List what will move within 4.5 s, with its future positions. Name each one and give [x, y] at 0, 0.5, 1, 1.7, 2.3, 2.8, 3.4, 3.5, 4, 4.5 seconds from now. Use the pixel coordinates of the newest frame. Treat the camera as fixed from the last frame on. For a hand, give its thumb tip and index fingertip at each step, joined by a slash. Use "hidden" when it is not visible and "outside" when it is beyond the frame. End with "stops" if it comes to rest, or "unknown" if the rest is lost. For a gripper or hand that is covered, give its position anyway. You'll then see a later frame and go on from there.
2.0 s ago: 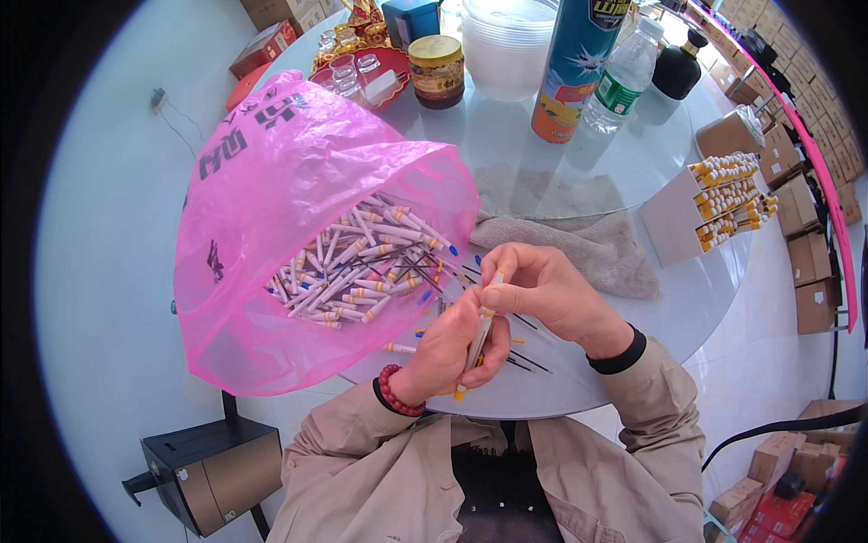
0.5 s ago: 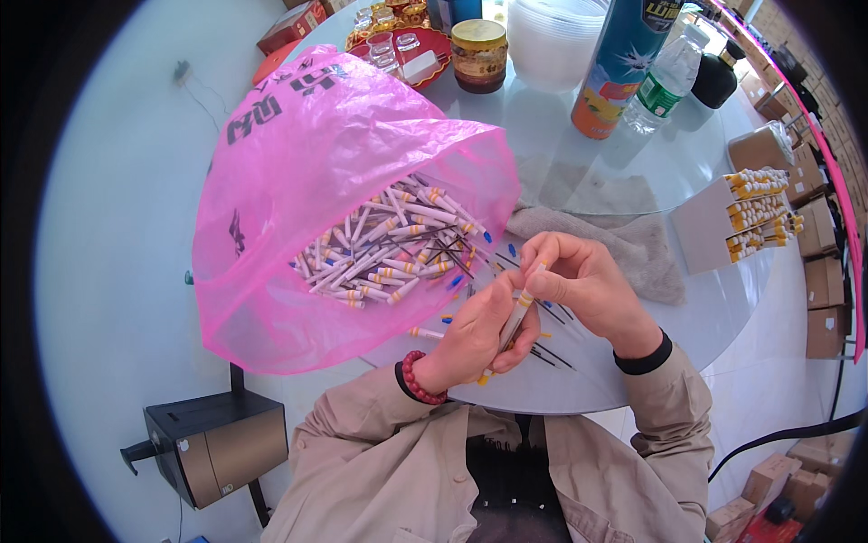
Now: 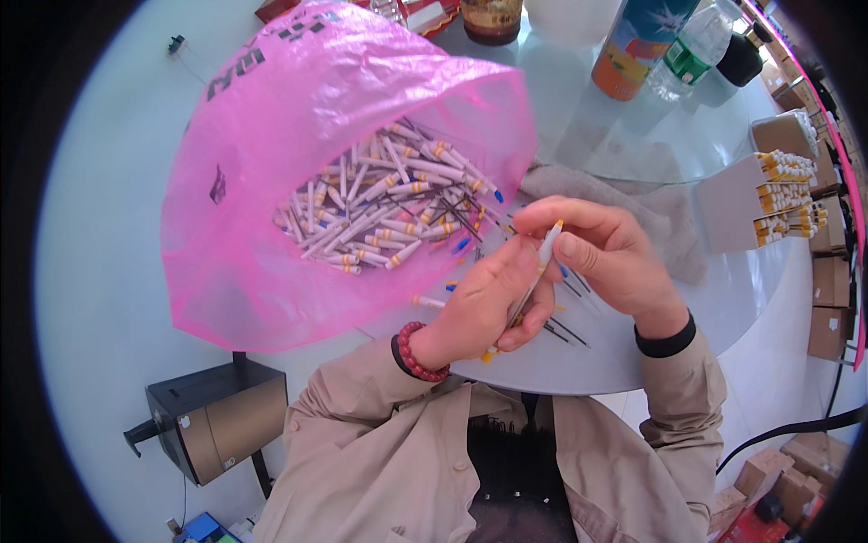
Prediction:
white and yellow pen: [525, 292] [538, 292] [533, 285] [533, 289] [532, 288] [544, 274] [486, 285] [487, 285] [560, 299] [480, 310]
white and yellow pen: hidden hidden hidden hidden hidden hidden [471, 318] [471, 318] [474, 335] [471, 350]
left hand: [520, 238]/[560, 271] [537, 248]/[575, 254] [530, 239]/[567, 240] [539, 260]/[580, 251] [530, 248]/[560, 287] [550, 279]/[550, 300] [483, 348]/[474, 294] [481, 345]/[474, 297] [463, 355]/[482, 332] [466, 360]/[493, 346]
right hand: [557, 240]/[545, 247] [564, 239]/[539, 235] [559, 234]/[539, 230] [562, 252]/[549, 254] [564, 240]/[551, 242] [572, 255]/[562, 247] [536, 307]/[534, 290] [535, 308]/[532, 291] [559, 280]/[558, 258] [423, 257]/[414, 240]

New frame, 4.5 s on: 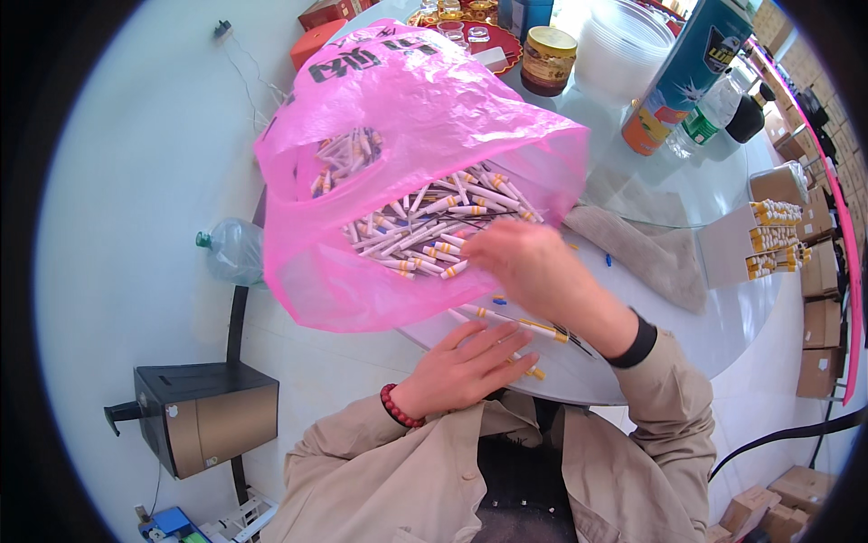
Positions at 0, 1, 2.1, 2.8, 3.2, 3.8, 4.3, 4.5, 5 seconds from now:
white and yellow pen: [518, 323] [513, 341] [519, 335] stops
white pen barrel with yellow clip: hidden hidden [568, 236] [614, 260] [607, 302] [614, 327] [559, 249] [555, 246] [554, 242]
thin black pen refill: hidden hidden hidden hidden hidden hidden [604, 246] [616, 261] [599, 251]
small blue plastic cap: hidden hidden hidden hidden hidden [559, 244] [578, 250] [586, 252] [605, 258]
left hand: [500, 369]/[528, 355] [514, 362]/[537, 340] [526, 378]/[533, 348] [606, 283]/[618, 227] [613, 315]/[609, 309] [617, 334]/[611, 326] [555, 213]/[584, 227] [580, 240]/[581, 250] [580, 236]/[584, 236]
right hand: [478, 270]/[472, 254] [456, 191]/[447, 178] [595, 264]/[578, 250] [618, 254]/[613, 252] [599, 238]/[596, 236] [573, 263]/[577, 256] [626, 260]/[624, 249] [620, 269]/[616, 258] [612, 267]/[617, 261]

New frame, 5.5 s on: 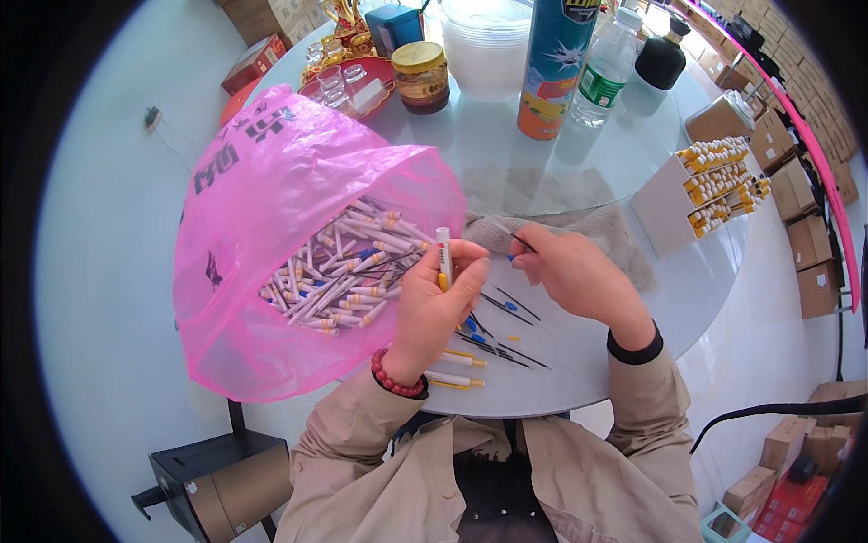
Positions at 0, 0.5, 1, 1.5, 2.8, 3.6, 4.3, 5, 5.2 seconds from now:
white pen barrel with yellow clip: [445, 267] [440, 263] [437, 262] [431, 264] [476, 283] [476, 281] [475, 279] [469, 275] [459, 271]
thin black pen refill: [518, 240] [514, 242] [510, 252] [513, 253] [529, 254] [519, 230] [519, 235] [524, 245] [523, 225]
small blue plastic cap: [511, 258] [480, 260] [466, 249] [474, 251] hidden hidden hidden hidden hidden
white inner pen tube: hidden hidden hidden hidden hidden hidden [571, 168] [533, 222] [519, 231]
left hand: [483, 264]/[484, 252] [469, 259]/[476, 255] [450, 246]/[459, 243] [463, 253]/[463, 248] [508, 288]/[513, 286] [506, 286]/[504, 271] [505, 280]/[509, 277] [500, 280]/[506, 275] [491, 270]/[496, 262]
right hand: [525, 262]/[527, 259] [517, 266]/[512, 264] [529, 263]/[523, 255] [530, 263]/[524, 255] [549, 252]/[519, 233] [418, 230]/[416, 222] [569, 171]/[564, 154] [537, 219]/[528, 194] [522, 234]/[518, 187]

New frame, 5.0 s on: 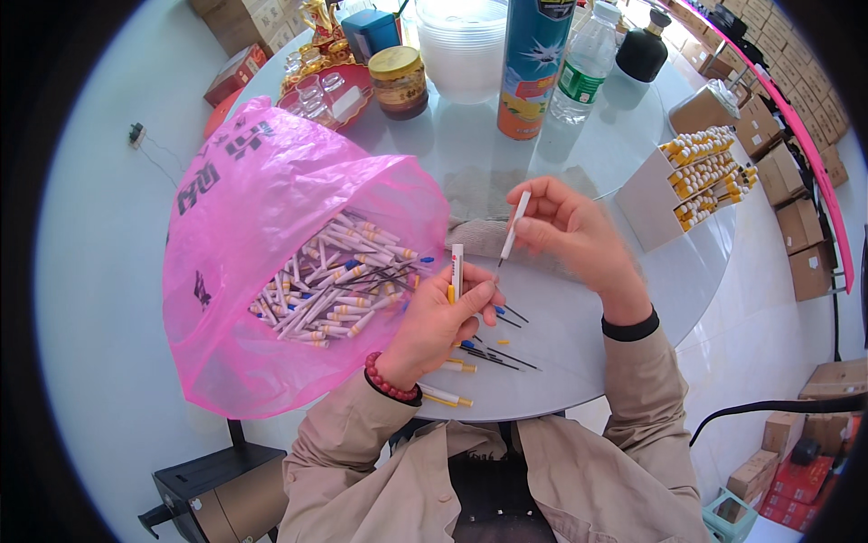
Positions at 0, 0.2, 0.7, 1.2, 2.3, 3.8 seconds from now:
white pen barrel with yellow clip: [454, 281] [444, 278] [440, 277] [435, 276] [458, 300] [461, 306]
thin black pen refill: [507, 248] [506, 228] [501, 231] [498, 237] [515, 213] [481, 261]
small blue plastic cap: hidden hidden hidden [474, 279] [487, 238] hidden
white inner pen tube: [515, 225] [502, 235] [495, 246] [492, 247] [512, 214] [479, 268]
left hand: [485, 285]/[491, 279] [476, 275]/[480, 266] [473, 270]/[481, 268] [456, 261]/[467, 265] [447, 271]/[491, 293] [458, 273]/[489, 290]
right hand: [519, 222]/[509, 196] [504, 238]/[498, 190] [499, 245]/[493, 225] [517, 206]/[506, 215] [543, 185]/[531, 196] [487, 245]/[485, 254]

